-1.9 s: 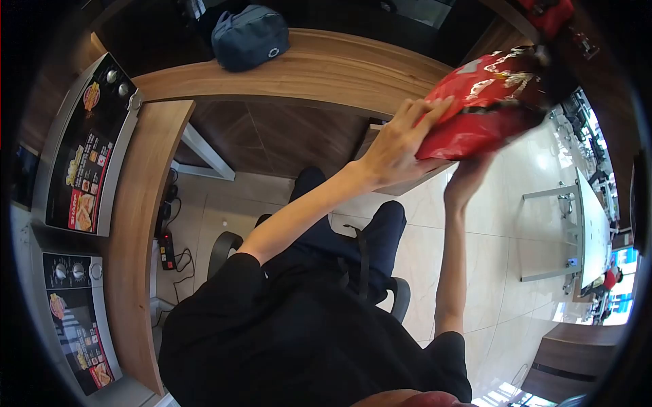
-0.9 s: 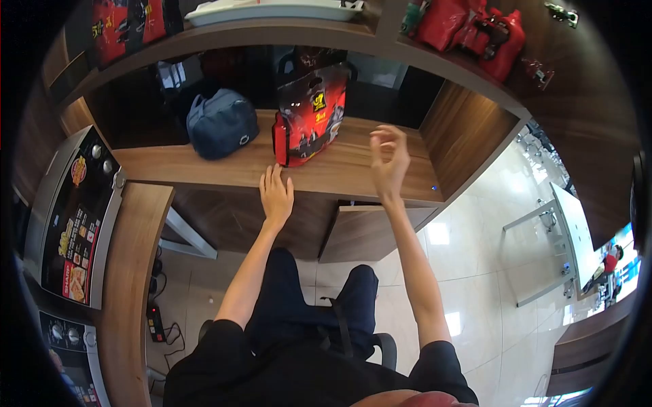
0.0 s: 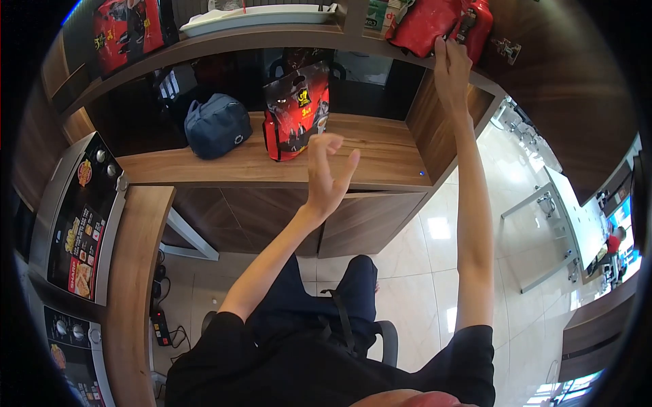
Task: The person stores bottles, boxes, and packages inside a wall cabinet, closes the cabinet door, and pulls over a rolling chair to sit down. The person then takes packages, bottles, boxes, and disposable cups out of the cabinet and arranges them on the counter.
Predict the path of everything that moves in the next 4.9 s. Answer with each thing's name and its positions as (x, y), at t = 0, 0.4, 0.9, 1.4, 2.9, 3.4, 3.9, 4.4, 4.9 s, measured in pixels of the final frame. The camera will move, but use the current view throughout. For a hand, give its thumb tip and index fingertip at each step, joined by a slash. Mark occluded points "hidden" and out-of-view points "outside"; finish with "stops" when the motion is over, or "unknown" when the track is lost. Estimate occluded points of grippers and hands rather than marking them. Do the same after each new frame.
red and black G7 coffee bag with white label: (428, 24) (416, 77) (357, 154) (337, 144) (338, 113) stops
red chili sauce squeeze bottle: (476, 28) (476, 28) (476, 28) (476, 28) (468, 48) (466, 48) (468, 41) (453, 33) (454, 89)
left hand: (359, 156)/(340, 138) (436, 120)/(384, 60) (378, 219)/(324, 179) (340, 193)/(312, 160) (429, 79)/(426, 62) (421, 45)/(412, 48) (420, 47)/(411, 46) (425, 46)/(412, 42) (456, 92)/(444, 61)
right hand: (437, 41)/(435, 46) (430, 110)/(435, 107) (372, 224)/(368, 213) (336, 188)/(339, 186) (463, 56)/(482, 52) (459, 46)/(488, 54) (458, 47)/(485, 49) (456, 48)/(470, 43) (456, 121)/(455, 97)

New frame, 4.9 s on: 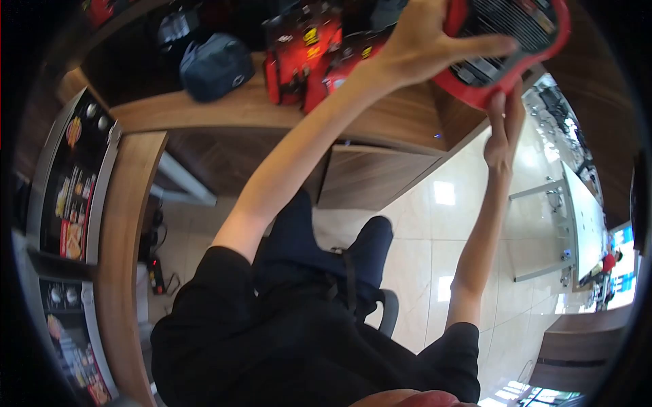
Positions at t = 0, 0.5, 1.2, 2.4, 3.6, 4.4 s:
red chili sauce squeeze bottle: (501, 43) (283, 96) (233, 86) (239, 79) stops
left hand: (506, 46)/(489, 9) (310, 109)/(281, 88) (254, 90)/(228, 91) (388, 56)/(385, 42) outside outside
right hand: (496, 85)/(496, 57) (321, 127)/(321, 99) (300, 127)/(299, 105) (480, 20)/(487, 12) unknown

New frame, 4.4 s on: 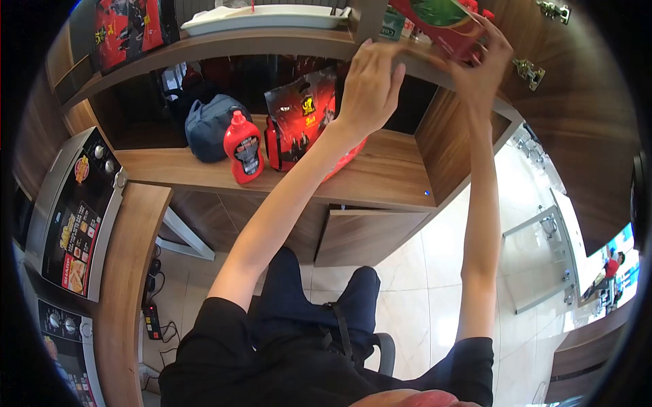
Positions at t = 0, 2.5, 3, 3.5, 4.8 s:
red Cozy tea box: (440, 20) (373, 179) stops
green Cozy tea box: (392, 24) hidden hidden (210, 186) (205, 163)

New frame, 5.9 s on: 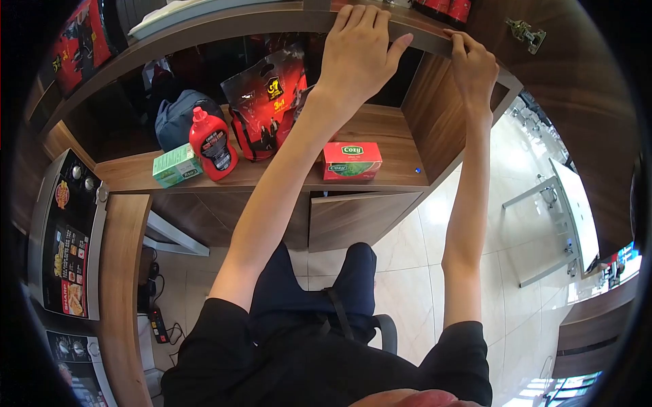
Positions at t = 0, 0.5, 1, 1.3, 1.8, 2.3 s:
dark soy sauce bottle with red cap: (433, 6) (433, 6) outside outside outside outside
right hand: (457, 35)/(449, 32) (458, 20)/(460, 24) (426, 11)/outside (428, 9)/outside (432, 13)/outside (439, 2)/outside

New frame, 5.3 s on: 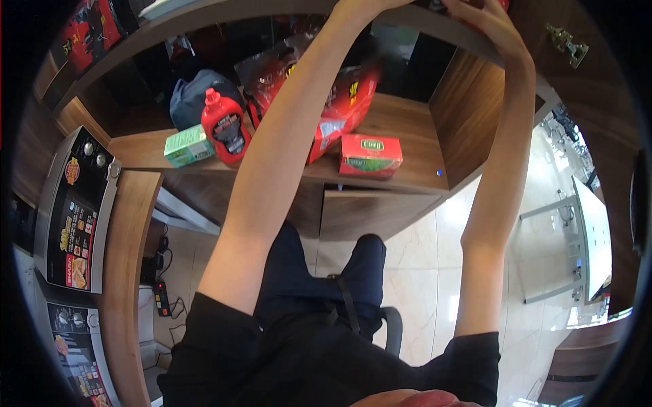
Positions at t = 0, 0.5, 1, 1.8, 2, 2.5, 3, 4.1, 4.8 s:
dark soy sauce bottle with red cap: hidden (412, 105) (274, 152) (262, 131) stops
left hand: outside (407, 152)/(374, 113) (297, 177)/(275, 170) (273, 155)/(259, 147) (273, 155)/(260, 148) (271, 156)/(262, 149) (313, 147)/(298, 137) (437, 43)/(433, 4) (441, 46)/(434, 2)
right hand: outside (380, 172)/(387, 123) (290, 186)/(286, 156) (276, 180)/(279, 147) (275, 184)/(279, 149) (277, 186)/(281, 150) (397, 110)/(395, 100) (504, 33)/(495, 41) (468, 14)/(475, 0)

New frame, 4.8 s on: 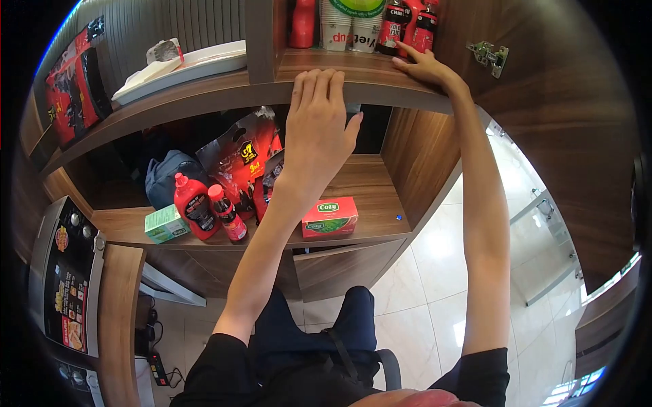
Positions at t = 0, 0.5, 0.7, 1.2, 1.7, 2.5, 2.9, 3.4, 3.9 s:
dark soy sauce bottle with red cap: (423, 31) (417, 29) (409, 32) (412, 32) (412, 34) (443, 100) (402, 224) (386, 204) (376, 181)
left hand: (356, 111)/(342, 73) (355, 113)/(340, 75) (357, 113)/(342, 75) (355, 112)/(342, 74) (354, 106)/(342, 75) (412, 163)/(384, 101) (391, 250)/(380, 230) (362, 265)/(354, 253) (366, 242)/(362, 228)
right hand: (393, 61)/(400, 44) (409, 59)/(406, 43) (411, 57)/(408, 41) (408, 61)/(400, 46) (405, 60)/(405, 45) (426, 114)/(449, 83) (386, 250)/(401, 226) (372, 219)/(390, 205) (379, 200)/(385, 187)

